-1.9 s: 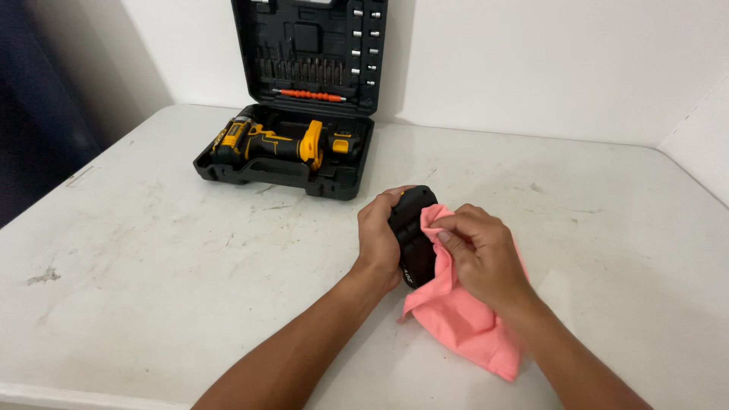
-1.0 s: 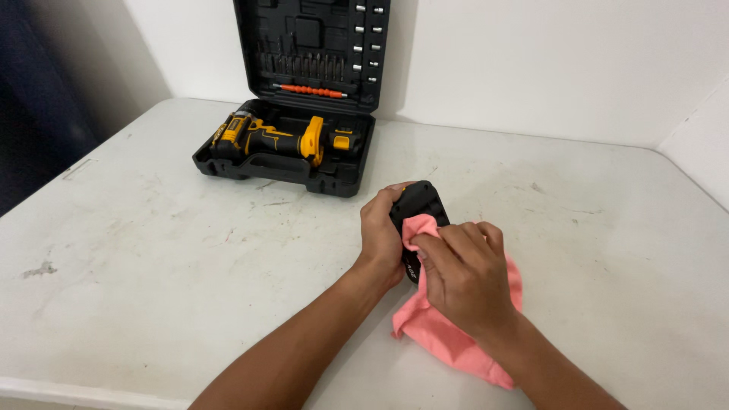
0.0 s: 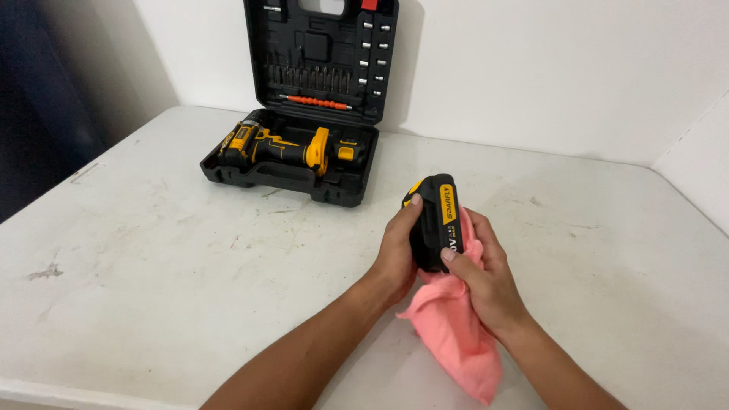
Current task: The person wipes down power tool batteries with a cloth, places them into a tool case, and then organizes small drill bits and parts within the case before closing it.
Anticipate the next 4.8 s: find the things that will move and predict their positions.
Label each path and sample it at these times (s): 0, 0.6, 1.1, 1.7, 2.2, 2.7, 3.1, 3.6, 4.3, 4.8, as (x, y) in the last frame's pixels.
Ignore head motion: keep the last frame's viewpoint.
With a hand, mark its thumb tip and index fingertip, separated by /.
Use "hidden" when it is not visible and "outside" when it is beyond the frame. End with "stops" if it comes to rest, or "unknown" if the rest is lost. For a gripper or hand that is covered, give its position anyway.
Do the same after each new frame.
black and yellow drill battery: (434, 222) (421, 227) (419, 216) (426, 229) (416, 233) (427, 242) (406, 223) (414, 230) (423, 233) (421, 233)
pink cloth: (452, 315) (439, 318) (446, 317) (452, 319) (452, 312) (465, 307) (459, 322) (463, 312) (465, 317) (465, 326)
left hand: (413, 194)/(446, 199) (412, 196)/(416, 210) (407, 181)/(411, 197) (408, 197)/(423, 202) (397, 193)/(427, 204) (416, 206)/(440, 215) (391, 190)/(406, 188) (404, 199)/(412, 187) (418, 201)/(425, 187) (416, 198)/(423, 186)
right hand: (448, 250)/(447, 212) (445, 255)/(446, 211) (448, 252)/(442, 211) (459, 234)/(448, 211) (456, 252)/(445, 222) (465, 238)/(481, 211) (437, 264)/(445, 237) (452, 247)/(461, 221) (454, 246)/(461, 242) (447, 251)/(458, 254)

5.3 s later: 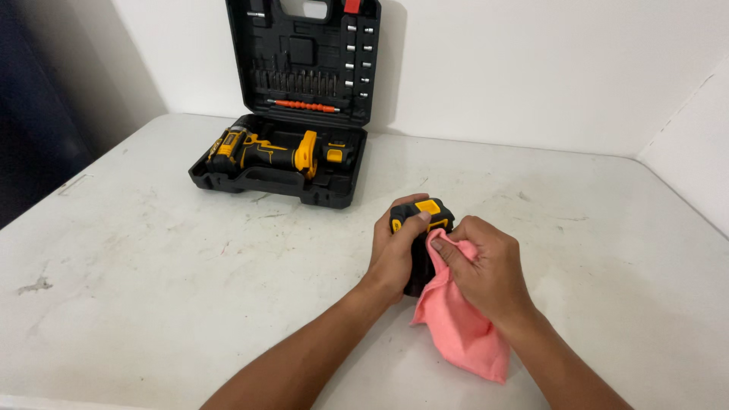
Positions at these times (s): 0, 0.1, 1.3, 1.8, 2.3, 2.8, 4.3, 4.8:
black and yellow drill battery: (420, 241) (418, 242) (437, 248) (448, 252) (448, 268) (448, 268) (424, 242) (440, 228)
pink cloth: (457, 310) (462, 315) (465, 308) (469, 315) (474, 320) (475, 322) (467, 319) (466, 300)
left hand: (424, 217)/(431, 201) (416, 212)/(421, 196) (422, 209)/(445, 211) (453, 234)/(454, 211) (477, 289)/(460, 241) (477, 289)/(461, 244) (394, 202)/(423, 215) (414, 217)/(424, 206)
right hand: (436, 240)/(454, 248) (434, 246)/(452, 252) (452, 226)/(460, 227) (460, 229)/(465, 233) (455, 233)/(463, 238) (462, 234)/(468, 240) (457, 221)/(442, 251) (482, 200)/(464, 218)

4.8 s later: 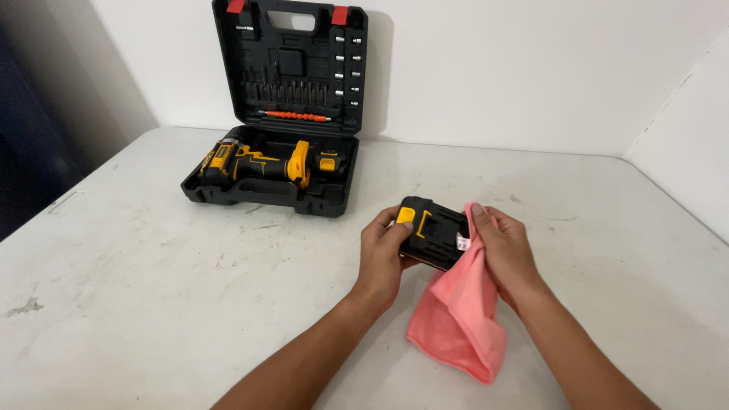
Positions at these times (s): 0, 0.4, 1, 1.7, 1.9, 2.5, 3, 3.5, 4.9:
black and yellow drill battery: (434, 232) (438, 269) (453, 244) (452, 225) (443, 224) (438, 229) (432, 224) (451, 242) (463, 239)
pink cloth: (461, 304) (480, 320) (481, 289) (473, 289) (468, 290) (470, 284) (471, 283) (477, 274) (482, 273)
left hand: (407, 222)/(417, 210) (432, 250)/(439, 261) (437, 235)/(451, 240) (465, 263)/(452, 219) (454, 252)/(444, 225) (449, 251)/(439, 221) (440, 243)/(432, 219) (458, 270)/(453, 229) (463, 279)/(454, 222)
right hand: (475, 204)/(458, 222) (472, 216)/(461, 234) (518, 193)/(477, 205) (500, 199)/(465, 225) (479, 207)/(490, 222) (467, 215)/(481, 217) (470, 211)/(477, 214) (468, 219)/(482, 214) (501, 199)/(494, 209)

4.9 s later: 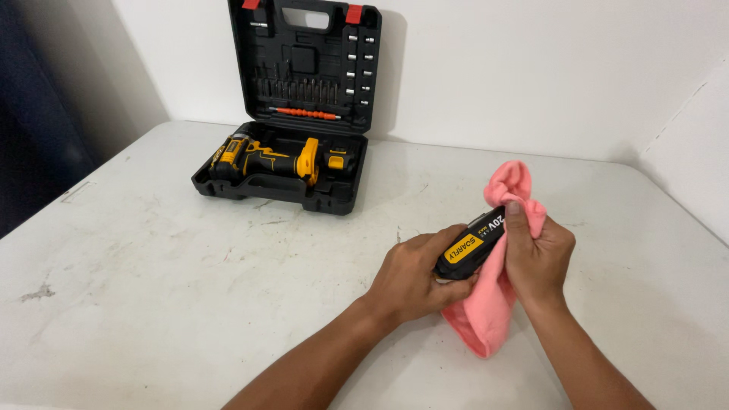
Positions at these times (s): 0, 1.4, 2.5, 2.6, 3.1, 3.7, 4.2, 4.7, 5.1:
black and yellow drill battery: (473, 243) (439, 229) (449, 246) (450, 241) (453, 237) (438, 228) (449, 238) (439, 230) (435, 236)
pink cloth: (490, 277) (481, 278) (482, 282) (479, 282) (482, 286) (477, 286) (479, 290) (476, 274) (472, 270)
left hand: (471, 282)/(465, 225) (435, 223)/(437, 218) (443, 233)/(448, 230) (444, 235)/(437, 209) (467, 275)/(436, 217) (461, 253)/(421, 215) (473, 269)/(436, 221) (444, 232)/(428, 228) (430, 228)/(441, 229)
right hand: (512, 203)/(504, 214) (479, 224)/(485, 218) (477, 222)/(468, 219) (485, 215)/(470, 219) (486, 213)/(475, 225) (475, 222)/(481, 219) (473, 222)/(475, 227) (467, 232)/(489, 220) (464, 251)/(474, 212)

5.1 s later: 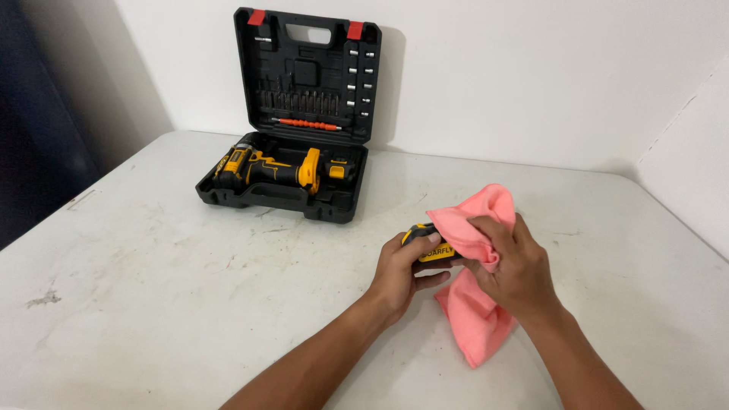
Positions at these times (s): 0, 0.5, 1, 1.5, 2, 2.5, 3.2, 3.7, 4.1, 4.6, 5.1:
black and yellow drill battery: (437, 244) (447, 255) (456, 258) (456, 259) (469, 251) (460, 241) (454, 250) (460, 246) (458, 242) (454, 238) (447, 232)
pink cloth: (474, 277) (484, 263) (488, 262) (485, 254) (484, 286) (474, 287) (480, 278) (477, 290) (479, 290) (479, 290) (473, 294)
left hand: (433, 236)/(443, 236) (442, 248)/(461, 257) (442, 235)/(471, 280) (444, 245)/(471, 280) (453, 253)/(470, 285) (445, 243)/(457, 271) (446, 245)/(458, 262) (441, 242)/(463, 273) (442, 241)/(457, 258) (437, 237)/(452, 252) (429, 234)/(441, 244)
right hand: (465, 258)/(476, 220) (488, 258)/(478, 218) (476, 246)/(486, 205) (479, 231)/(484, 193) (514, 216)/(502, 249) (483, 232)/(483, 218) (472, 244)/(512, 189) (486, 228)/(485, 223) (491, 220)/(493, 222) (489, 218)/(501, 208) (481, 237)/(511, 232)

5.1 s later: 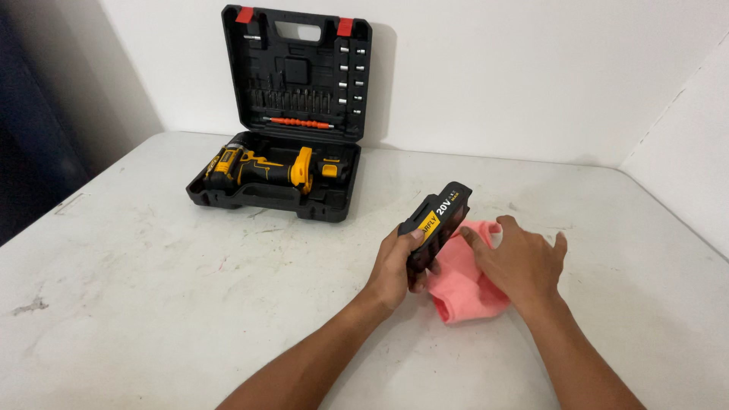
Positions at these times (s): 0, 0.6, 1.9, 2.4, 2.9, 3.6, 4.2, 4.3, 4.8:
black and yellow drill battery: (435, 229) (455, 238) (451, 245) (448, 254) (429, 223) (291, 120) (285, 140) (285, 143) (286, 150)
left hand: (416, 231)/(430, 241) (445, 256)/(439, 234) (448, 276)/(424, 237) (443, 290)/(421, 248) (419, 255)/(406, 205) (285, 139)/(280, 103) (271, 142)/(272, 125) (272, 145)/(269, 129) (271, 159)/(274, 143)
right hand: (470, 233)/(499, 228) (492, 215)/(472, 205) (457, 274)/(456, 213) (481, 286)/(448, 218) (442, 261)/(437, 204) (299, 147)/(315, 124) (288, 157)/(306, 144) (288, 160)/(308, 143) (292, 170)/(308, 156)

